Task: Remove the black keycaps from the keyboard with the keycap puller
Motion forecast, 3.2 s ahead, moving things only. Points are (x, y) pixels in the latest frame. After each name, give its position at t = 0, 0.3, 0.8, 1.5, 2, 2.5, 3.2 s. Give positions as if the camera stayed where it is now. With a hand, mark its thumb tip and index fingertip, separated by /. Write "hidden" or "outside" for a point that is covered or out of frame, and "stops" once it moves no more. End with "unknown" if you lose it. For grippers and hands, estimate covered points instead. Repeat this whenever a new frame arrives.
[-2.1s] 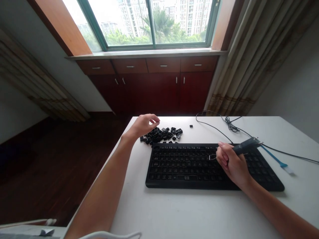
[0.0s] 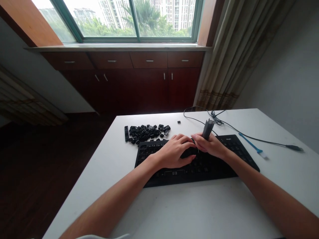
dark gray keycap puller: (205, 135) (208, 136) (205, 141) (199, 140) (205, 136) (211, 132) (206, 137)
left hand: (195, 157)/(198, 148) (197, 160)/(198, 149) (197, 158)/(202, 150) (201, 158)/(203, 139) (201, 157)/(203, 138) unknown
right hand: (192, 135)/(202, 148) (194, 134)/(201, 148) (190, 139)/(199, 154) (191, 144)/(195, 152) (197, 138)/(200, 150) (203, 132)/(203, 147) (197, 137)/(204, 152)

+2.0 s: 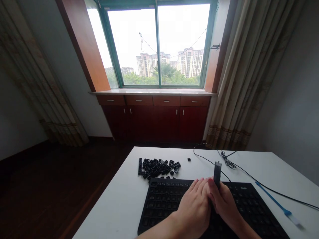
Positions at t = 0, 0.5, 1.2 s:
dark gray keycap puller: (217, 181) (223, 177) (218, 182)
right hand: (209, 181)/(213, 197) (214, 176)/(216, 193) (209, 180)/(218, 200)

